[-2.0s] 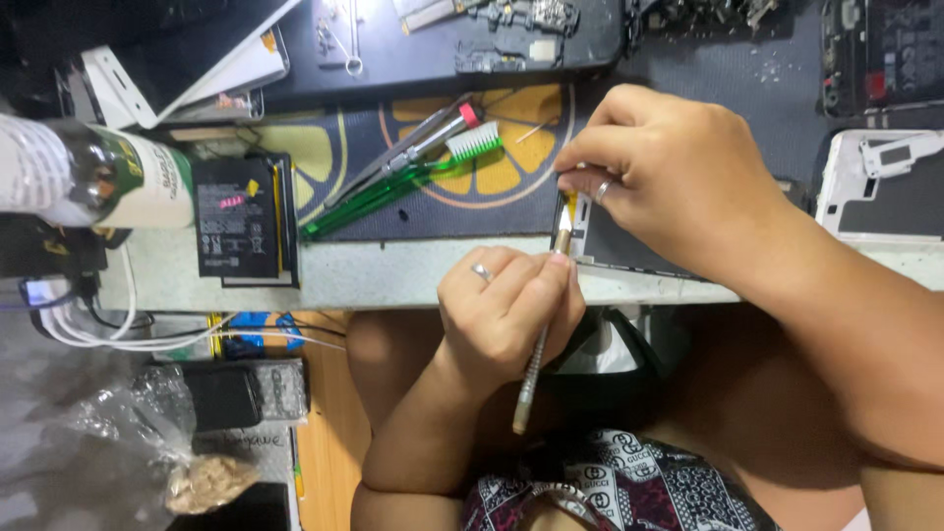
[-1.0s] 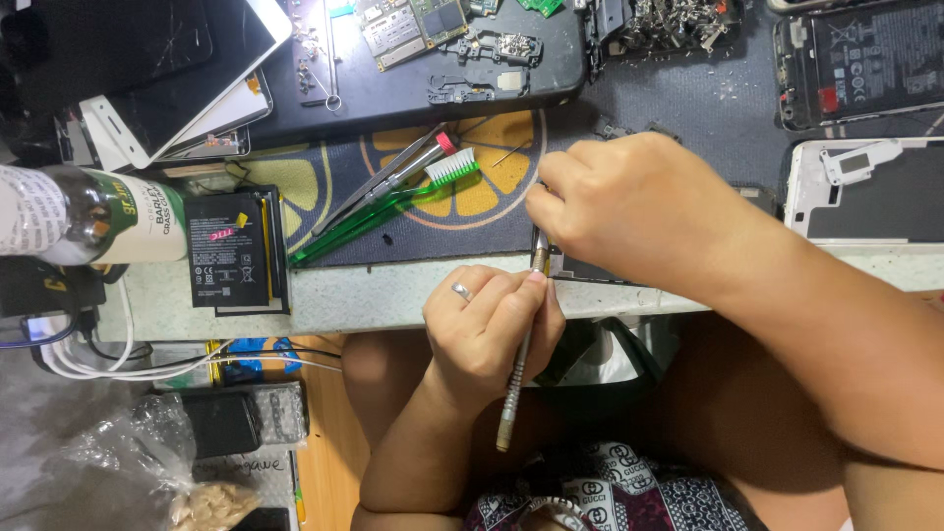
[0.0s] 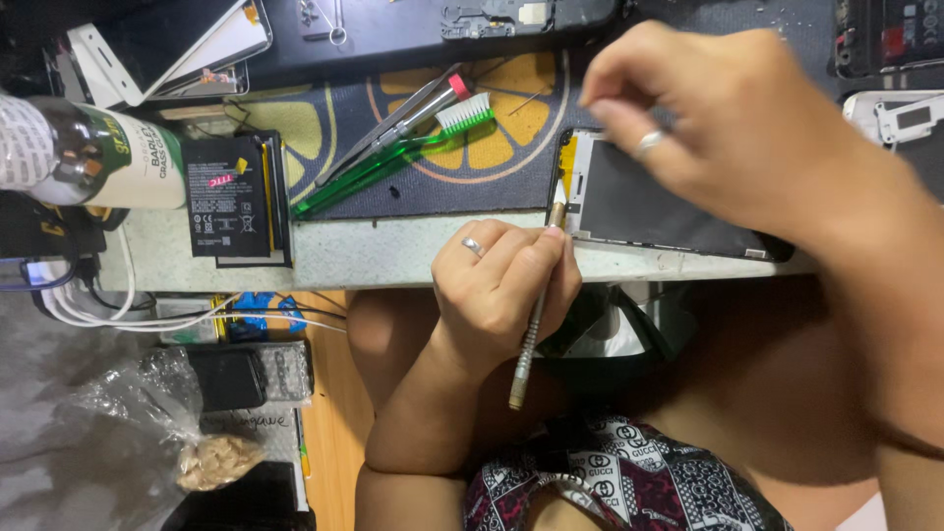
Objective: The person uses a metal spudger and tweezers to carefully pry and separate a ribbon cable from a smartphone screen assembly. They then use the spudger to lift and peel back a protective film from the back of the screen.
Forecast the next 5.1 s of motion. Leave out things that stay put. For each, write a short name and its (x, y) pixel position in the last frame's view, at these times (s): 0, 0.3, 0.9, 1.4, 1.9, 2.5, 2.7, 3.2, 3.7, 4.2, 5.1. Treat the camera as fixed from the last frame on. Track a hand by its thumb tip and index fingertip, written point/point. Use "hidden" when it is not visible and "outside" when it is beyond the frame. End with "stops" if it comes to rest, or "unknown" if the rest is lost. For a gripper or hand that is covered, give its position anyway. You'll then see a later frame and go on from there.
metal spudger with blade tip: (537, 302) (530, 301) (538, 236) (557, 274) stops
smartphone screen assembly with yellow ribbon cable: (664, 207) (664, 207) (712, 188) (711, 176) (702, 178) (697, 180) (696, 180) (699, 180) (699, 184) stops
left hand: (561, 231)/(558, 242) (568, 231)/(556, 238) (582, 180)/(589, 151) (575, 220)/(585, 192) (579, 223)/(589, 195) (574, 217)/(585, 191) stops
right hand: (610, 121)/(617, 98) (650, 333)/(649, 293) (643, 262)/(618, 188) (637, 267)/(614, 184) (635, 265)/(612, 185) (636, 265)/(609, 185) (635, 265)/(609, 186) (637, 268)/(607, 188) stops

